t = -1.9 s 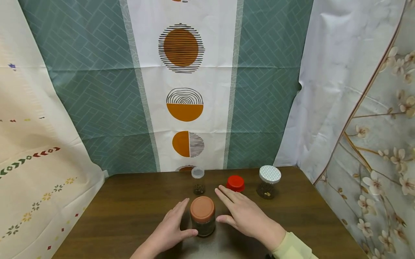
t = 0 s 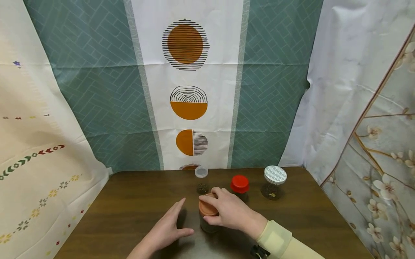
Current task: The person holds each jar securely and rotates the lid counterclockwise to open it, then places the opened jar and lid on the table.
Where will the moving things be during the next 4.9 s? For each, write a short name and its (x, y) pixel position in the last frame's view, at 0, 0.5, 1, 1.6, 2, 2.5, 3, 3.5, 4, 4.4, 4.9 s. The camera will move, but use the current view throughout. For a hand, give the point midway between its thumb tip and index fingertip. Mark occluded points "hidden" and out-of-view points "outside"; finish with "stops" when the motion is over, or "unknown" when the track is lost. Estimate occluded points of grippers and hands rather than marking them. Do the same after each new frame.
wide clear jar with dark contents: (209, 224) (211, 218) (208, 214) (205, 211) stops
terracotta-orange lid: (208, 206) (213, 202) stops
left hand: (188, 214) (191, 212) (196, 209) (202, 210) stops
right hand: (200, 208) (206, 202) (208, 199) (209, 201) (208, 201) (207, 199) (206, 200) (206, 201) (205, 202) (207, 204) (208, 206)

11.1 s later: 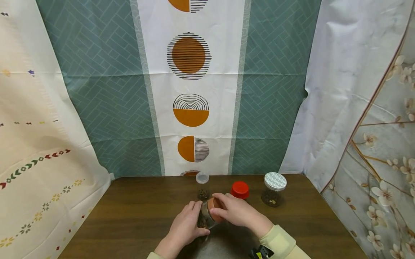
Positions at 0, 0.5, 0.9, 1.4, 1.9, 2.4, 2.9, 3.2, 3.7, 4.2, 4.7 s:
wide clear jar with dark contents: (205, 217) (205, 217) (205, 218) (205, 217) (205, 215) (203, 213) (199, 212) (195, 212) (188, 209) (182, 208) (176, 206)
terracotta-orange lid: (215, 206) (216, 207) (216, 208) (216, 209) (219, 208) (220, 208) (219, 209) (216, 210) (212, 211) (208, 208) (202, 209)
left hand: (204, 218) (204, 218) (204, 218) (204, 218) (203, 217) (200, 215) (196, 214) (193, 214) (185, 210) (180, 210) (173, 208)
right hand: (210, 205) (210, 207) (210, 209) (211, 210) (214, 208) (215, 207) (215, 209) (212, 211) (207, 211) (204, 208) (197, 209)

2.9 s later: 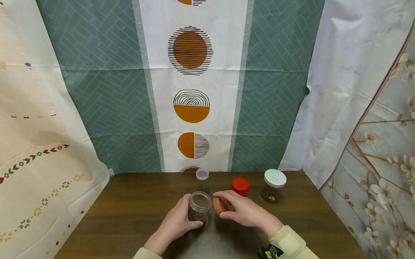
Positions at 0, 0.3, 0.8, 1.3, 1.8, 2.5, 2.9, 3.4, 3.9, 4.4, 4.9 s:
wide clear jar with dark contents: (199, 209) (195, 208) (187, 206) (180, 205) (173, 203) (161, 203) (155, 203) stops
terracotta-orange lid: (220, 206) (216, 206) (212, 207) (208, 205) (201, 206) (189, 205) (181, 206) stops
left hand: (196, 210) (193, 210) (185, 206) (180, 206) (174, 204) (164, 204) (158, 202) stops
right hand: (215, 206) (212, 208) (207, 207) (204, 204) (197, 206) (186, 205) (179, 206) (176, 205) (176, 207) stops

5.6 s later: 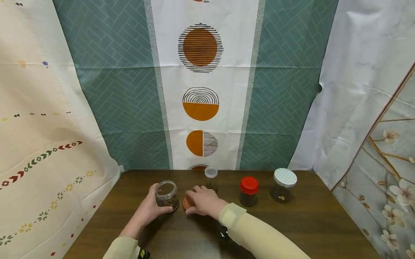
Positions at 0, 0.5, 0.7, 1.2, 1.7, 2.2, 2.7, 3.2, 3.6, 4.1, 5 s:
terracotta-orange lid: (188, 204) (190, 207) (197, 206) stops
left hand: (164, 195) (160, 188) (161, 188) (169, 187) (180, 187) (190, 187) (199, 186) (202, 184) (204, 181) (208, 176) (211, 173)
right hand: (184, 203) (189, 201) (193, 201) (204, 202) (215, 201) unknown

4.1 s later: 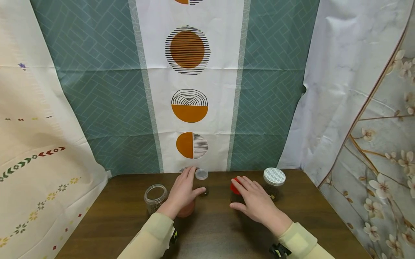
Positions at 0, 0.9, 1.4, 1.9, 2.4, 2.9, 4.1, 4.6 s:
small jar with translucent lid: (202, 181) (202, 181) (204, 181) (204, 184) (207, 191) (207, 199) (205, 215) (204, 216)
left hand: (198, 178) (201, 175) (202, 176) (203, 178) (205, 186) (207, 194) (203, 209) (203, 209)

